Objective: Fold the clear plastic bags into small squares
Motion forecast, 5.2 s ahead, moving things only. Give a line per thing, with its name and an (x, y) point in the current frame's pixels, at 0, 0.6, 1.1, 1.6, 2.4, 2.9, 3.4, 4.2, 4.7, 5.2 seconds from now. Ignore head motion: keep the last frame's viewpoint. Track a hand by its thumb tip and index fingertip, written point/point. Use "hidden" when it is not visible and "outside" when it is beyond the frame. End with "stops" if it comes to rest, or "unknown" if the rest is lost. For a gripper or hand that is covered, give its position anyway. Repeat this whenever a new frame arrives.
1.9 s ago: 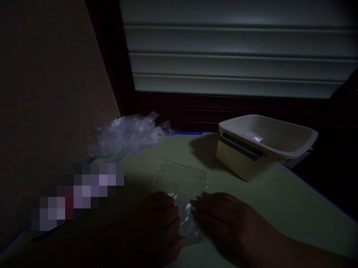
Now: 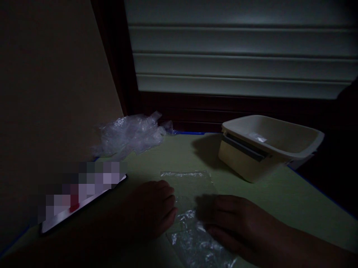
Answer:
clear plastic bag: (191, 219) (202, 224) (200, 218) (201, 223) (202, 226) (202, 227) (198, 227) (200, 226) (200, 223) (201, 216)
left hand: (175, 209)/(171, 211) (173, 198)/(175, 199) unknown
right hand: (209, 226)/(204, 233) (212, 181)/(210, 184) (217, 175)/(216, 178) (212, 187)/(213, 188) (218, 190)/(209, 195) (217, 195)/(209, 198) (204, 194)/(194, 194) (227, 197)/(212, 193) (211, 186)/(212, 192) (215, 183)/(216, 188)

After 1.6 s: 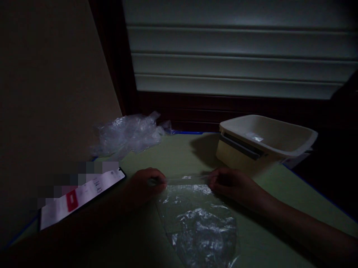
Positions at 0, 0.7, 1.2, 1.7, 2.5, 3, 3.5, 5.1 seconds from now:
clear plastic bag: (199, 221) (200, 224) (200, 225) (196, 225) (198, 223) (198, 221) (198, 214) (198, 214)
left hand: (163, 184)/(163, 186) (158, 189)/(160, 194) (156, 194)/(158, 200) (154, 194)/(155, 199) (157, 194)/(158, 199) (158, 191)/(163, 192) (165, 194)/(163, 195) (154, 205)/(160, 210)
right hand: (210, 186)/(211, 186) (215, 188)/(207, 193) (215, 193)/(207, 197) (202, 193)/(192, 193) (225, 195)/(210, 191) (209, 184)/(210, 190) (213, 182)/(214, 186) (219, 197)/(208, 198)

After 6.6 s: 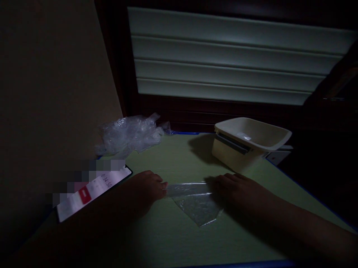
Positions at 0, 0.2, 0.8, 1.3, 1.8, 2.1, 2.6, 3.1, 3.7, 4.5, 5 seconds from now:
clear plastic bag: (196, 201) (197, 201) (193, 196) (194, 194) (192, 194) (192, 194) (191, 196) (191, 199) (191, 202) (189, 201) (188, 197)
left hand: (157, 194)/(166, 195) (157, 194)/(165, 196) (172, 198)/(176, 178) (172, 193)/(173, 191) (172, 191)/(171, 190) (171, 188)/(173, 191) (168, 197)/(180, 196) (168, 203)/(178, 204) (169, 210)/(177, 214) (175, 209)/(177, 217) (173, 208)/(174, 209)
right hand: (221, 192)/(209, 189) (224, 188)/(212, 185) (209, 182)/(211, 186) (207, 182)/(206, 179) (208, 188)/(200, 178) (209, 191)/(204, 185) (212, 188)/(208, 192) (213, 191)/(211, 198) (216, 194)/(209, 200) (204, 207)/(203, 212) (206, 205)/(200, 206)

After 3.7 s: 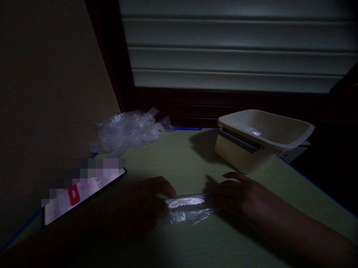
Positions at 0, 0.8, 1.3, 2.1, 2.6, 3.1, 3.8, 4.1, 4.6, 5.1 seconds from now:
clear plastic bag: (187, 207) (185, 207) (184, 201) (178, 200) (187, 196) (178, 198) (180, 196) (180, 191) (179, 187) (180, 184)
left hand: (162, 215)/(170, 221) (168, 216)/(170, 224) (166, 213)/(169, 213) (157, 232)/(172, 214) (156, 233)/(173, 216) (162, 218)/(173, 217) (165, 204)/(175, 205) (172, 204)/(176, 204) (173, 203)/(174, 206) (174, 194)/(171, 201)
right hand: (217, 198)/(208, 205) (202, 214)/(200, 219) (204, 212)/(197, 212) (186, 239)/(183, 192) (214, 206)/(209, 183) (190, 202)/(182, 198) (191, 203)/(190, 207) (195, 200)/(189, 206) (189, 204)/(185, 210) (188, 194)/(185, 185)

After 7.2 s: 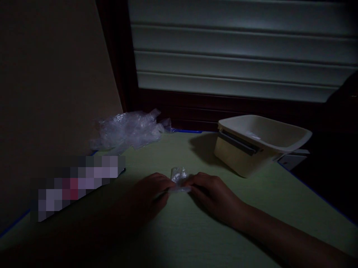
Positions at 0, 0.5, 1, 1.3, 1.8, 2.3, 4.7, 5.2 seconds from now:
clear plastic bag: (180, 180) (179, 183) (175, 188) (170, 189) (170, 196) (174, 195) (179, 196) (178, 190)
left hand: (166, 193)/(177, 190) (167, 191)/(171, 195) (164, 186)/(169, 182) (160, 187)/(167, 176) (165, 189)/(166, 192) (168, 192)/(169, 193) (172, 199)/(169, 198) (172, 192)/(167, 194)
right hand: (190, 188)/(181, 194) (185, 195)/(182, 198) (189, 192)/(186, 179) (189, 198)/(176, 192) (188, 209)/(171, 197) (184, 211)/(177, 212) (183, 190)/(187, 195) (184, 186)/(186, 184)

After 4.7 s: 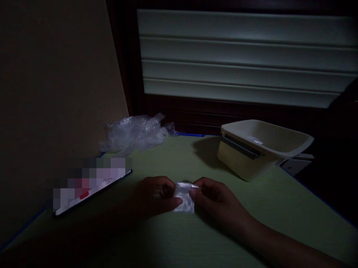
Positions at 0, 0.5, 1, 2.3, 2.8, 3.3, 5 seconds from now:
clear plastic bag: (185, 197) (183, 191) (185, 194) (265, 140) (258, 142) stops
left hand: (178, 199)/(175, 199) (177, 193)/(172, 195) (178, 197)/(173, 198) (166, 190)/(176, 185) (166, 192)/(176, 187) (166, 194)/(171, 188) (120, 224)/(132, 206)
right hand: (188, 191)/(192, 197) (190, 187)/(191, 185) (189, 189)/(190, 187) (252, 126)/(252, 123) unknown

